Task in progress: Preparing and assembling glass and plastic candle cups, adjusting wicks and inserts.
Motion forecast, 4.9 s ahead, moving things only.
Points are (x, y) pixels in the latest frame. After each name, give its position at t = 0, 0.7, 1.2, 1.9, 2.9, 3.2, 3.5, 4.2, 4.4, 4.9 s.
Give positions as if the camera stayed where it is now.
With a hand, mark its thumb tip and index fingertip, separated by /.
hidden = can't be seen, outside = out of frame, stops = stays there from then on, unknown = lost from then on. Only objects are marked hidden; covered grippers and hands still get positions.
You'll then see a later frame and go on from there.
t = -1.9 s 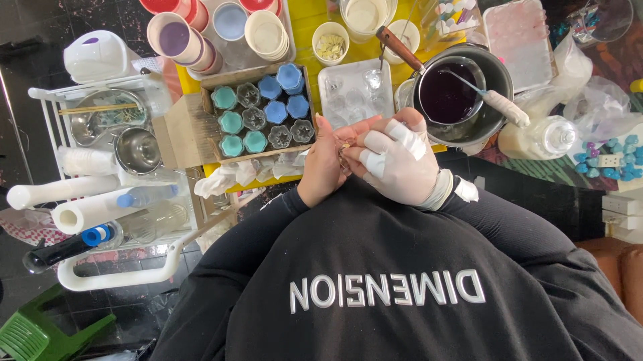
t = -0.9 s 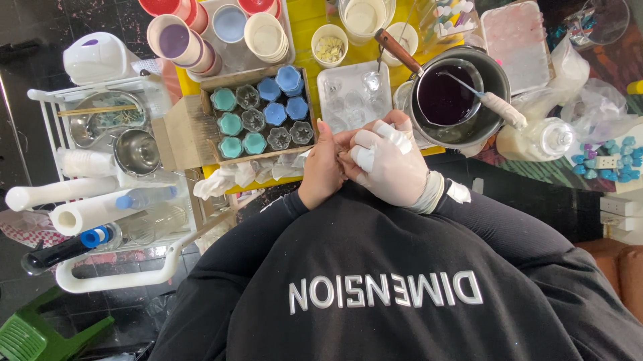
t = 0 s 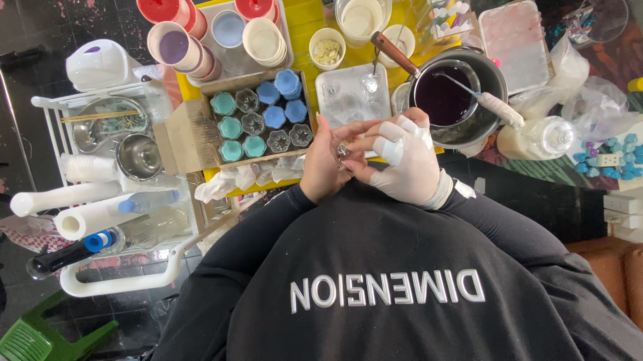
clear plastic candle cup: (346, 153) (344, 153) (345, 153) (371, 132) (389, 151) (377, 137) (373, 89) hidden hidden hidden
left hand: (317, 111)/(379, 124) (318, 115)/(377, 124) (314, 113)/(371, 116) (334, 121)/(354, 138) (374, 86)/(377, 88) (361, 95)/(360, 87) (331, 141)/(328, 135) (333, 146)/(336, 139) (324, 145)/(330, 141) (311, 139)/(316, 136)
right hand: (349, 167)/(353, 150) (347, 159)/(349, 154) (343, 179)/(339, 140) (366, 157)/(369, 119) (382, 166)/(381, 139) (370, 150)/(370, 123) (364, 98)/(376, 71) (346, 120)/(343, 107) (354, 130)/(344, 105) (335, 144)/(335, 136)

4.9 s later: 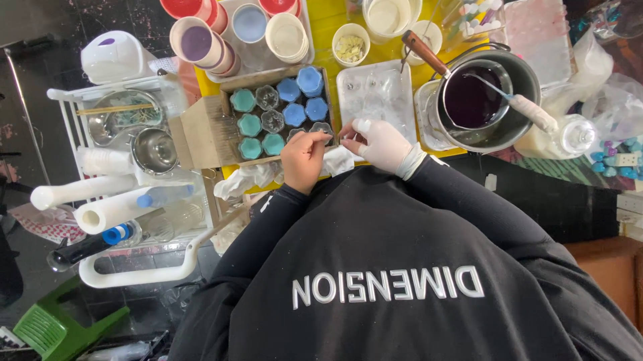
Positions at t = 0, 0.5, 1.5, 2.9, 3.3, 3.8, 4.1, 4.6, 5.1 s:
crumpled white tissue: (339, 160) (339, 160) (344, 161) (362, 162) stops
left hand: (321, 139)/(326, 136) (299, 183)/(303, 170) (324, 167)/(320, 162) (322, 180)/(333, 164) (299, 159)/(306, 155) (316, 177)/(323, 163) (329, 172)/(346, 147) (319, 178)/(343, 164) (291, 176)/(301, 167)
right hand: (345, 144)/(344, 136) (347, 175)/(336, 173) (365, 178)/(353, 170) (380, 180)/(377, 162) (393, 119)/(390, 105) (373, 86)/(377, 84) (371, 159)/(369, 151) (371, 168)/(365, 161) (368, 60)/(371, 34)

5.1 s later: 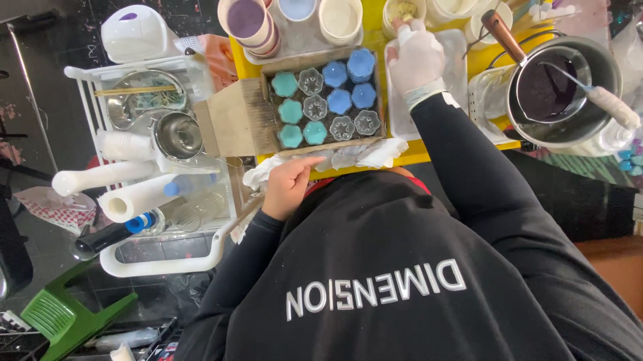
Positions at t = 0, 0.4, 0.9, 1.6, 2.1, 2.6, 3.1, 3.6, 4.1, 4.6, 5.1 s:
small yellow adhesive sticker strip: hidden hidden hidden hidden (396, 146) (399, 143) (403, 145) (399, 143) (393, 142) (377, 162) hidden
left hand: (308, 166)/(319, 157) (309, 168)/(320, 160) (314, 174)/(325, 167) (328, 151)/(334, 150) (394, 138)/(392, 150) (394, 140)/(395, 148) (399, 143)/(393, 148) (392, 140)/(390, 149) (382, 138)/(384, 147) (379, 129)/(402, 133) (351, 127)/(341, 150)
right hand: (392, 47)/(397, 18) (391, 51)/(391, 44) (383, 34)/(383, 32) (381, 65)/(386, 64) (411, 162)/(402, 147) (411, 154)/(404, 142) (411, 154)/(419, 146) (415, 149)/(427, 143) (402, 140)/(409, 140) (392, 156)/(389, 155) (387, 94)/(391, 89)

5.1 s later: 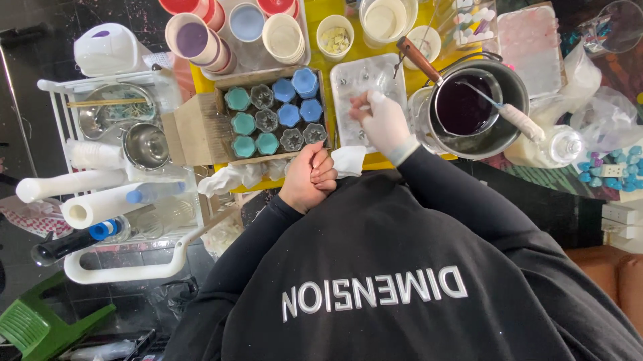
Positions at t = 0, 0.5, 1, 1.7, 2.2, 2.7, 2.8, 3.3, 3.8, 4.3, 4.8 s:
wick with metal tab: hidden (345, 102) (338, 134) (362, 150) (354, 157) (355, 156) (353, 155) (355, 155) (354, 155) (355, 153) (336, 136)
left hand: (320, 142)/(311, 165) (310, 146)/(303, 167) (325, 136)/(336, 144) (338, 146)/(366, 147) (342, 152)/(366, 148) (344, 150)/(369, 148) (342, 149)/(369, 147) (341, 146)/(369, 147) (346, 149)/(371, 148) (346, 150)/(371, 149) (327, 128)/(351, 133)
right hand: (354, 112)/(357, 107) (341, 107)/(348, 104) (349, 154)/(351, 148) (364, 160)/(371, 147) (365, 166)/(365, 160) (367, 161)/(366, 157) (366, 162)/(364, 157) (368, 167)/(368, 160) (365, 165)/(360, 159) (367, 166)/(361, 159) (365, 160)/(369, 153)

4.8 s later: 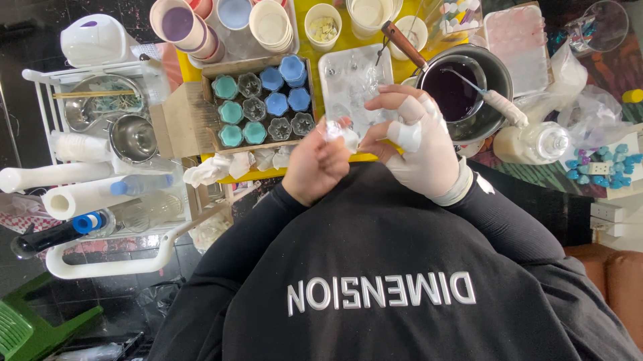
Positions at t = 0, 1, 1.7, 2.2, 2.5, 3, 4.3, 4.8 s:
clear plastic candle cup: hidden (354, 143) (385, 132) (385, 131) (373, 136) (399, 124) (371, 146) (343, 151)
wick with metal tab: (333, 128) (351, 144) hidden hidden hidden hidden hidden hidden
left hand: (323, 120)/(348, 126) (340, 129)/(363, 137) (336, 136)/(342, 155) (338, 135)/(355, 133) (328, 125)/(344, 114) (335, 134)/(341, 106) (337, 158)/(340, 160) (327, 126)/(357, 145)
right hand: (363, 152)/(368, 144) (353, 168)/(352, 104) (369, 154)/(375, 108) (369, 153)/(373, 113) (365, 154)/(364, 117) (385, 140)/(391, 99) (360, 170)/(358, 131) (334, 182)/(336, 124)

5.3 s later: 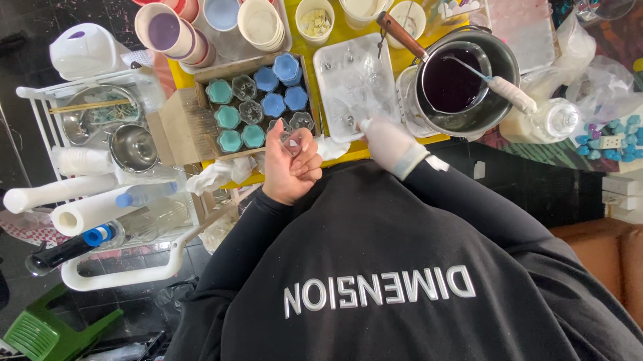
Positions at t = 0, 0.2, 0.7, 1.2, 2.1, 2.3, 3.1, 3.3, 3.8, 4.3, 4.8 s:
clear plastic candle cup: (292, 144) (300, 149) (302, 147) (302, 147) (301, 142) (301, 137) (311, 132) (309, 134) (317, 135) (322, 137) (324, 136)
small yellow adhesive sticker strip: hidden hidden hidden hidden (304, 156) (303, 152) (310, 153) (311, 154) (316, 155) stops
wick with metal tab: hidden hidden hidden hidden (350, 119) (342, 134) (348, 127) (343, 129) (350, 130) (355, 132) (356, 134)
left hand: (279, 119)/(298, 149) (289, 124)/(307, 153) (292, 125)/(311, 150) (293, 125)/(313, 148) (288, 123)/(308, 147) (287, 118)/(310, 140) (296, 114)/(317, 138) (294, 114)/(316, 138) (301, 116)/(325, 138) (306, 119)/(330, 142) (310, 117)/(334, 135)
right hand: (369, 137)/(361, 131) (366, 127)/(362, 126) (366, 124)/(364, 124) (359, 127)/(360, 128) (349, 127)/(353, 126) (347, 140)/(347, 137) (351, 139)/(349, 119) (350, 140)/(346, 129) (361, 136)/(354, 127) stops

